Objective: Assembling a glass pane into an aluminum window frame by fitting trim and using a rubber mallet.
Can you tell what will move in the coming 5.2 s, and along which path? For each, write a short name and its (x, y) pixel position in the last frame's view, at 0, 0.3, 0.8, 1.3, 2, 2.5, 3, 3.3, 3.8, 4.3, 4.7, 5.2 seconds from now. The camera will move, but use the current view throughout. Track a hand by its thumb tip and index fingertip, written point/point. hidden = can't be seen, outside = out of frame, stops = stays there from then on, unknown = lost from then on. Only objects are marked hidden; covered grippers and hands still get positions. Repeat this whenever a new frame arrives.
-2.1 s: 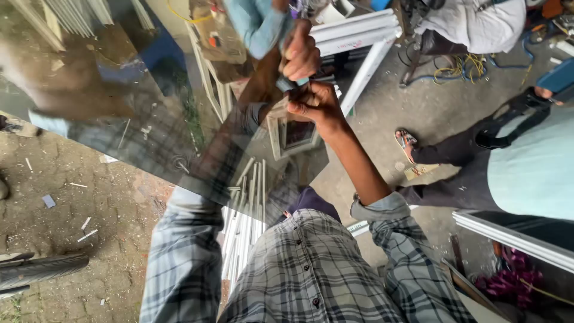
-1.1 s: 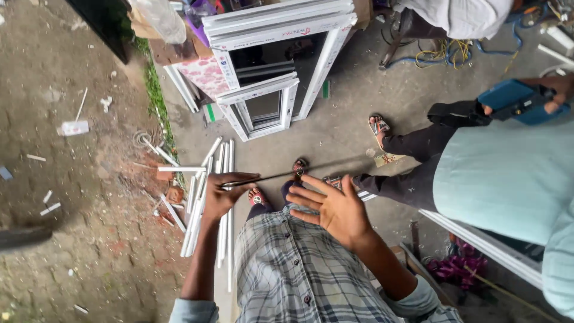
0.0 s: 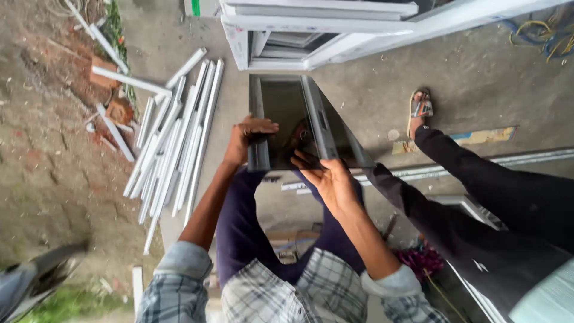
tinted glass pane: (300, 126) (294, 114) (296, 106) (298, 72) (298, 51) (295, 44) (292, 50) (287, 54) (282, 54) (281, 77) (275, 96) (318, 117)
left hand: (257, 123)/(273, 127) (267, 120)/(273, 112) (262, 105)/(269, 95) (272, 68)/(268, 64) (257, 47)/(233, 39) (254, 39)/(238, 11) (249, 35)/(246, 12) (251, 31)/(249, 10) (250, 33)/(248, 20) (245, 38)/(249, 23) (242, 44)/(224, 24) (326, 83)/(332, 58)
right hand: (323, 158)/(307, 148) (318, 139)/(302, 131) (323, 115)/(300, 111) (339, 80)/(351, 75) (350, 41)/(358, 37) (342, 41)/(379, 25) (327, 58)/(352, 61) (281, 44)/(287, 38) (286, 43)/(288, 41) (272, 57)/(293, 53) (284, 92)/(309, 82) (318, 159)/(318, 123)

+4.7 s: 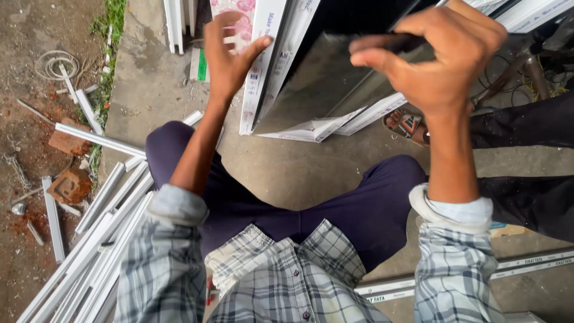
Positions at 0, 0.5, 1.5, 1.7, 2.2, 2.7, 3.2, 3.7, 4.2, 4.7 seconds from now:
tinted glass pane: (336, 81) (404, 127) (407, 93) (385, 84) (348, 88) (341, 89) (341, 70) (339, 60) (338, 59) (333, 50)
left hand: (271, 46)/(248, 24) (398, 90)/(393, 71) (336, 74)/(302, 97) (317, 75)/(290, 96) (300, 79)/(282, 93) (293, 80)/(278, 90) (293, 64)/(271, 77) (284, 49)/(248, 21) (282, 53)/(267, 19) (282, 51)/(268, 30)
right hand: (357, 66)/(406, 40) (462, 170)/(447, 92) (427, 162)/(446, 131) (417, 132)/(425, 108) (392, 114)/(402, 83) (385, 108)/(400, 79) (383, 90)/(399, 64) (381, 76)/(388, 75) (388, 77)/(395, 72) (383, 71)/(393, 67)

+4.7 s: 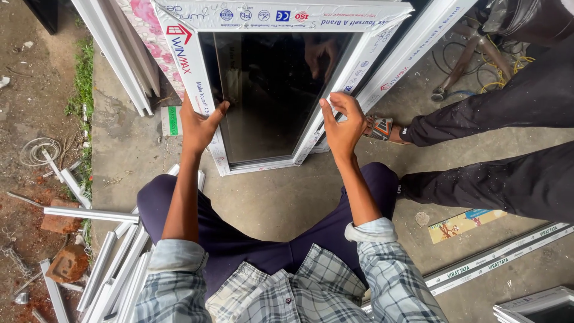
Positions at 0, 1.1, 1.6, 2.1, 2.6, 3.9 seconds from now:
tinted glass pane: (269, 94) (269, 111) stops
small white window frame: (121, 54) (121, 54) (121, 54) (121, 54) (121, 54) outside
left hand: (227, 104)/(209, 90) (236, 224)/(210, 215) outside outside outside outside
right hand: (323, 100)/(331, 94) (291, 299)/(289, 288) outside/(328, 316) (255, 284)/(247, 276) (229, 240)/(234, 242) outside

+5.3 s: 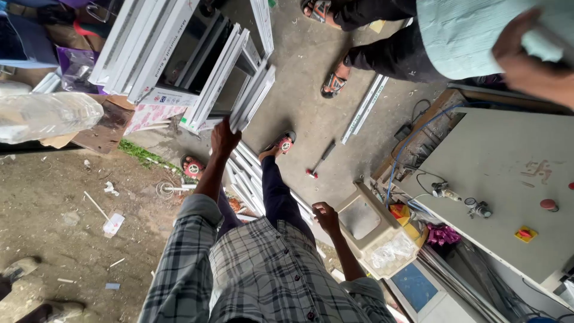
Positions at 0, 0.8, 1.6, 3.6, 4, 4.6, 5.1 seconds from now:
left hand: (238, 131)/(229, 117) (183, 191)/(176, 183) (52, 217)/(58, 213) outside outside outside outside
right hand: (313, 207)/(313, 206) (275, 176)/(275, 174) (139, 177)/(145, 175) outside outside/(12, 318) (19, 295)/(34, 288) (74, 297)/(79, 292)

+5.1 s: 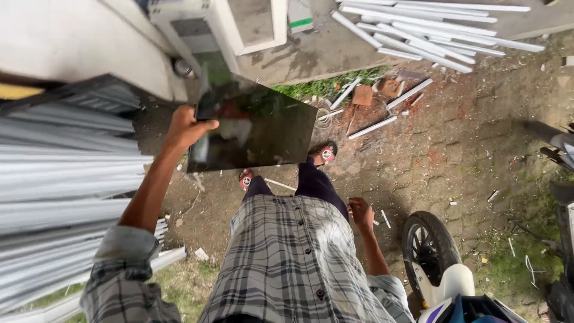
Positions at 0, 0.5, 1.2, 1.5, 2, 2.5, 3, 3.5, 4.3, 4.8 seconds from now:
tinted glass pane: (247, 121) (355, 56) outside outside outside outside outside outside outside outside
left hand: (217, 125)/(208, 124) (319, 78)/(315, 70) (380, 13)/(378, 20) outside outside outside outside outside outside outside
right hand: (352, 201)/(351, 197) (376, 122)/(357, 122) outside outside outside outside outside outside outside outside

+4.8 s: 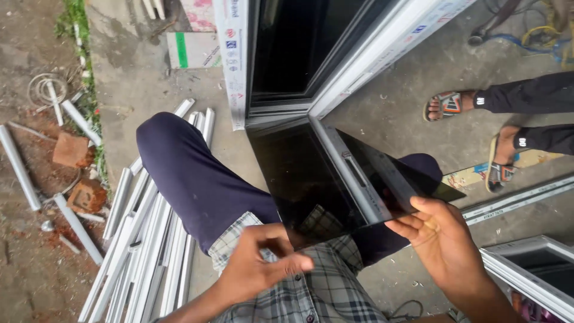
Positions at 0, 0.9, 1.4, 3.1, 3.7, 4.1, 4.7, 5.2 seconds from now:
tinted glass pane: (336, 184) (340, 91) (344, 101) (358, 98) (322, 71) (320, 71) (303, 74) (307, 82)
left hand: (302, 255)/(294, 244) (286, 100)/(285, 97) (290, 103)/(287, 99) (326, 64)/(355, 71) (236, 81)/(243, 100) (245, 79)/(243, 98) (226, 87)/(246, 91) (244, 91)/(251, 92)
right hand: (424, 201)/(409, 202) (433, 98)/(440, 83) (406, 100)/(414, 82) (385, 137)/(393, 148) (344, 104)/(355, 119) (345, 99)/(355, 111) (335, 94)/(349, 110) (337, 95)/(354, 110)

